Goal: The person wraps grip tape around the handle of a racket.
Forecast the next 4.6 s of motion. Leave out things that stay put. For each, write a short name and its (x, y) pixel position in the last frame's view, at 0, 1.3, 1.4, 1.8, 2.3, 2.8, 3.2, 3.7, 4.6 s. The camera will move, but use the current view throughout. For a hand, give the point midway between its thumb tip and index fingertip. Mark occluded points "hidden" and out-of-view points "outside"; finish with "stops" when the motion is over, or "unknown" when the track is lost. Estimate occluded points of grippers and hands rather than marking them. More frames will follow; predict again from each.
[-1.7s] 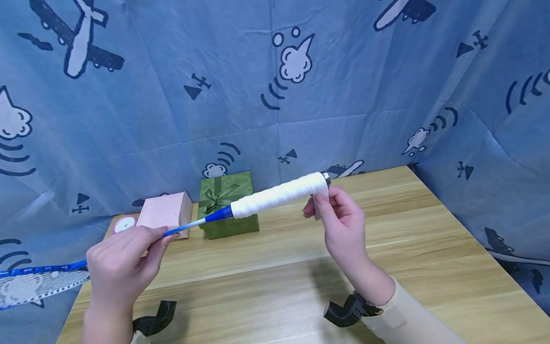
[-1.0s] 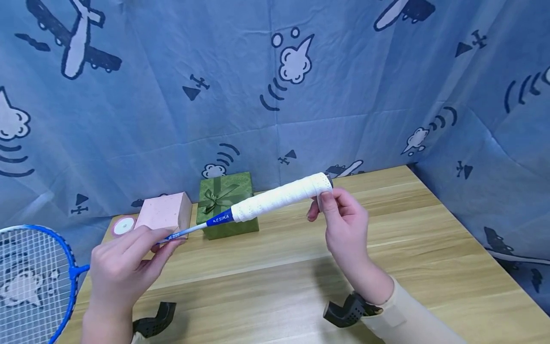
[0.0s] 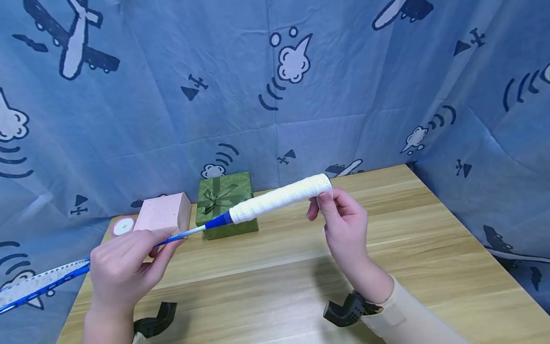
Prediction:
white grip tape: (282, 197) (283, 197) (283, 196) (280, 195) (277, 196) (274, 196) (273, 198) (274, 200) (271, 193)

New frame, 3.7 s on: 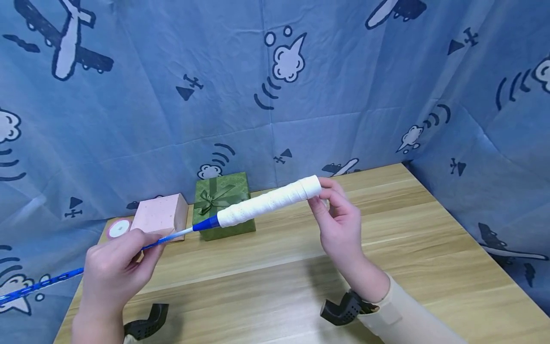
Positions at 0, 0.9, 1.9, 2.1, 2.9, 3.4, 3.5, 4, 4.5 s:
left hand: (169, 243) (172, 240) (174, 232) (176, 234) (175, 238) (176, 242) (177, 243) (177, 250) (181, 249)

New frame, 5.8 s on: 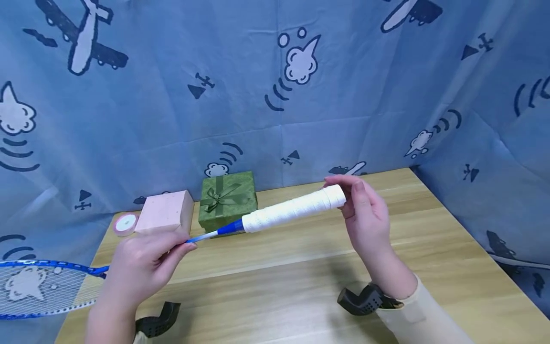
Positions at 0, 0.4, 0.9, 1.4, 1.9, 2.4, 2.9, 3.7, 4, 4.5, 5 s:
blue and white badminton racket: (187, 242) (190, 239) (196, 249) (209, 249) (218, 243) (224, 248) (235, 255) (244, 269) (243, 269) (245, 272) (246, 273)
white grip tape: (295, 208) (294, 210) (304, 221) (316, 224) (331, 214) (337, 223) (347, 232) (356, 242) (353, 245) (351, 248) (350, 249)
left hand: (201, 248) (205, 245) (221, 252) (229, 252) (217, 249) (217, 254) (230, 260) (239, 276) stops
right hand: (350, 180) (346, 177) (284, 227) (284, 233) (301, 224) (313, 229) (324, 238) (334, 249) (333, 250) (331, 253) (331, 254)

